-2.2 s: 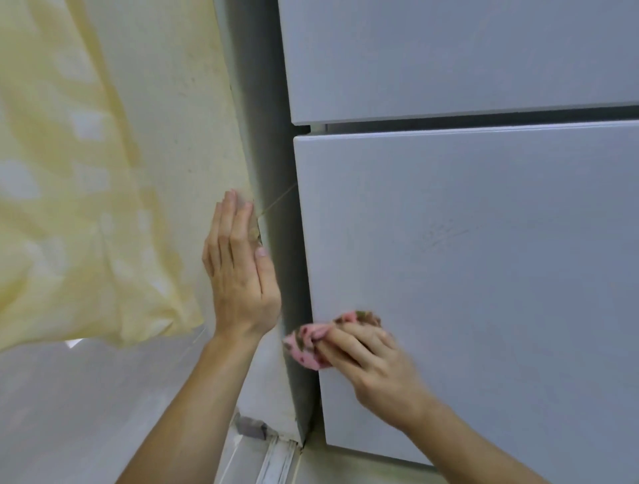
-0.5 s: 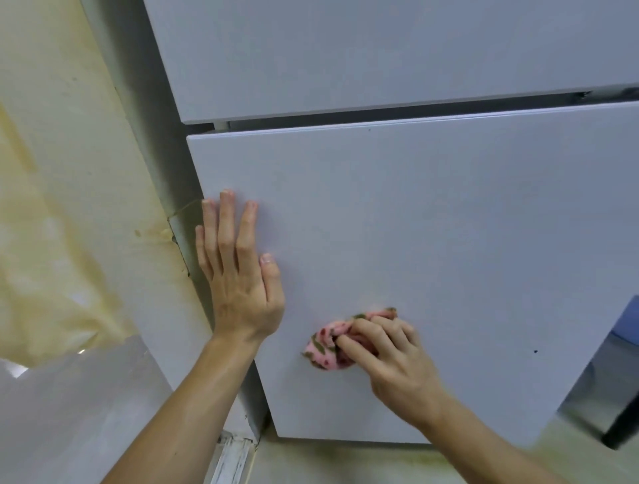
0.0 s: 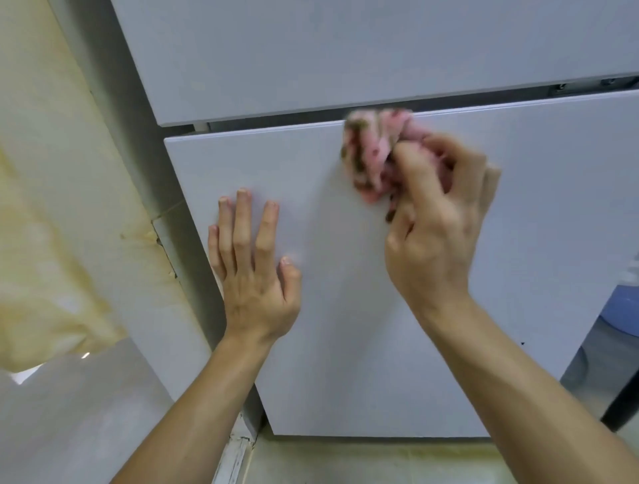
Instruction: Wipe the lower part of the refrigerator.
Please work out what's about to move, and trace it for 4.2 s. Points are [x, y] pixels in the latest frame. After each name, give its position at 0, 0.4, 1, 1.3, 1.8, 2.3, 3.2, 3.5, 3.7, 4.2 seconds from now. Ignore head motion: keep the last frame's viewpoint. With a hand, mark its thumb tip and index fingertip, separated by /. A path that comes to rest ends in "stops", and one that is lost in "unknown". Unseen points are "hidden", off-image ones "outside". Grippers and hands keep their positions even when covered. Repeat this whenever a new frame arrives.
pink leaf-patterned cloth: [387, 156] [367, 326] [310, 193] [375, 341] [430, 173] [432, 277] [493, 242] [515, 214] [504, 321] [617, 156]
left hand: [280, 253]/[261, 199] [281, 254]/[266, 197] [271, 261]/[231, 197] [288, 258]/[252, 196] [319, 255]/[311, 197] [351, 257]/[339, 197] [391, 265]/[398, 201] [400, 264]/[406, 197] [415, 260]/[416, 193] [430, 263]/[449, 195]
right hand: [422, 190]/[393, 156] [397, 328]/[368, 316] [343, 211]/[317, 187] [388, 337]/[373, 327] [460, 204]/[440, 159] [458, 286]/[438, 269] [494, 262]/[533, 210] [514, 254]/[542, 197] [505, 343]/[524, 299] [600, 192]/outside

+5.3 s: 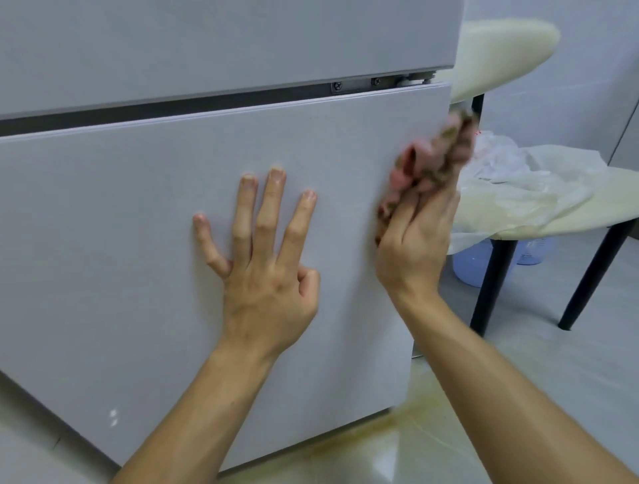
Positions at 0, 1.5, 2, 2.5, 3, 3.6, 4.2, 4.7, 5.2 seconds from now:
pink leaf-patterned cloth: [427, 170] [386, 199] [362, 327] [376, 182] [359, 317] [307, 190] [272, 273] [247, 354] [103, 191]
left hand: [286, 260]/[300, 185] [285, 259]/[292, 195] [280, 265]/[288, 202] [274, 266]/[281, 207] [265, 294]/[262, 233] [225, 293]/[206, 236] [194, 328]/[171, 279] [142, 318]/[96, 272] [77, 313]/[13, 267]
right hand: [417, 182]/[452, 146] [372, 234]/[414, 186] [360, 340]/[376, 301] [370, 212]/[386, 175] [365, 340]/[367, 300] [297, 213]/[314, 167] [285, 280]/[272, 249] [264, 359]/[246, 354] [142, 204]/[140, 197]

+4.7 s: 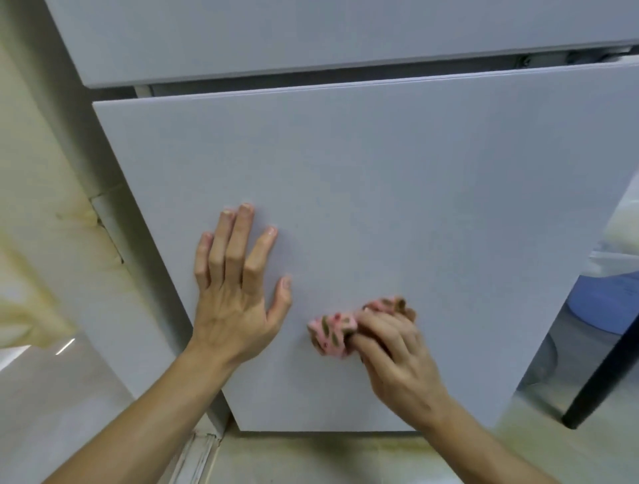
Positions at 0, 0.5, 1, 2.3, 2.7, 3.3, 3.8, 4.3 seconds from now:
pink leaf-patterned cloth: [352, 327] [292, 147] [285, 339] [145, 156] [199, 356] [211, 325] [238, 334] [274, 328]
left hand: [281, 269]/[260, 220] [236, 252]/[206, 203] [206, 287]/[188, 233] [131, 270]/[108, 225] [127, 286]/[120, 240] [186, 277]/[204, 284] [200, 257]/[223, 261] [256, 295]/[273, 280]
right hand: [366, 337]/[353, 326] [322, 161]/[318, 156] [315, 327]/[308, 342] [189, 169]/[172, 171] [229, 355]/[215, 359] [222, 321]/[240, 297] [231, 324]/[289, 306] [256, 307]/[276, 298]

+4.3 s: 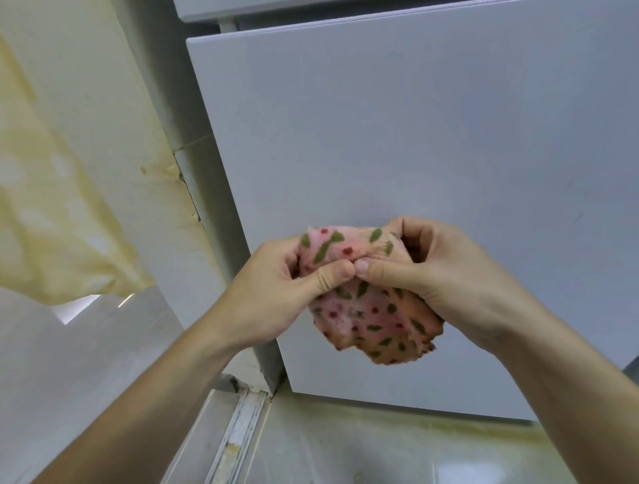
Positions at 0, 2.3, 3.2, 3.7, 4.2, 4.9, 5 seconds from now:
pink leaf-patterned cloth: [367, 295] [322, 265] [326, 288] [394, 341] [330, 332] [322, 285] [320, 284]
left hand: [352, 259]/[361, 245] [294, 247]/[348, 241] [296, 259]/[358, 235] [360, 265]/[377, 266] [325, 246]/[349, 267] [286, 215]/[315, 211] [279, 220]/[307, 220]

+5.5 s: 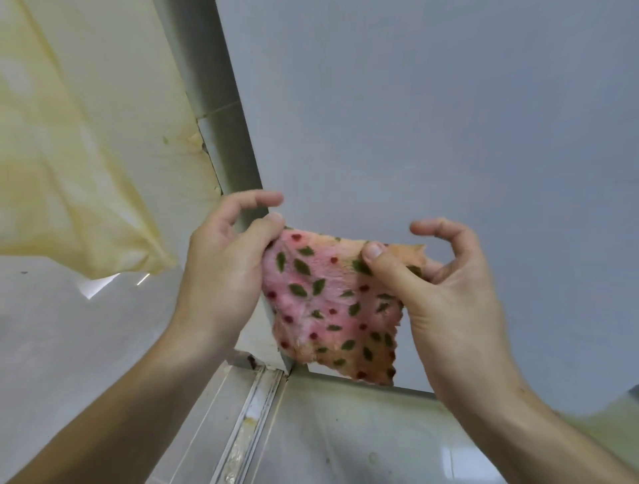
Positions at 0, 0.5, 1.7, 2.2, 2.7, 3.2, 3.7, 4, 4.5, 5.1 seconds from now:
pink leaf-patterned cloth: [336, 299] [342, 276] [345, 290] [328, 238] [346, 212] [303, 145] [294, 192] [320, 297] [356, 59] [388, 285]
left hand: [276, 215]/[283, 198] [296, 240]/[301, 222] [311, 230]/[342, 232] [359, 228]/[387, 214] [304, 214]/[311, 192] [229, 176]/[200, 124] [195, 171]/[164, 124] [219, 187]/[178, 134] [230, 185]/[199, 132] [293, 220]/[275, 165]
right hand: [371, 248]/[410, 223] [372, 239]/[379, 240] [357, 263]/[356, 256] [360, 237]/[336, 206] [341, 238]/[337, 190] [283, 155]/[288, 89] [278, 223]/[256, 181] [346, 315]/[298, 283] [326, 95]/[339, 21] [420, 303]/[368, 262]

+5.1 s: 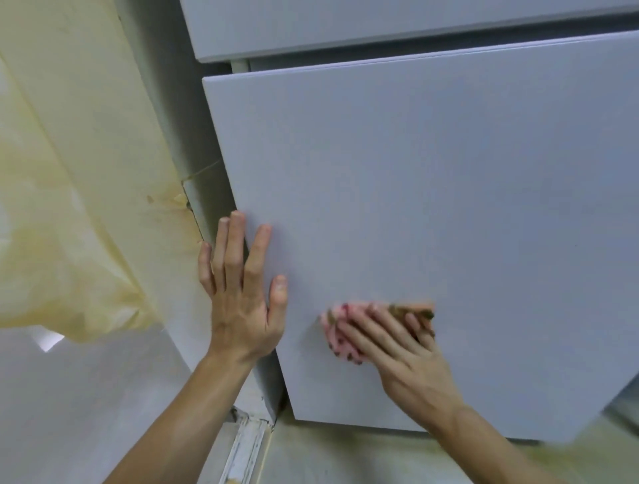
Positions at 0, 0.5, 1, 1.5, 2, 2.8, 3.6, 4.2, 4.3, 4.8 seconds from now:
pink leaf-patterned cloth: [369, 327] [404, 207] [497, 175] [474, 323] outside [638, 243] outside outside [621, 355] [625, 255]
left hand: [275, 270]/[257, 221] [310, 248]/[285, 201] [337, 262]/[322, 210] [361, 259]/[356, 205] [415, 264]/[426, 210] [461, 261]/[485, 203] [475, 256]/[501, 199] [474, 254]/[499, 198] [475, 255]/[497, 199] [453, 250]/[473, 207]
right hand: [400, 343]/[349, 306] [381, 234]/[378, 185] [485, 199]/[503, 137] [453, 337]/[446, 305] [630, 116]/outside [625, 252]/outside [616, 304]/outside outside [613, 352]/outside [579, 264]/outside

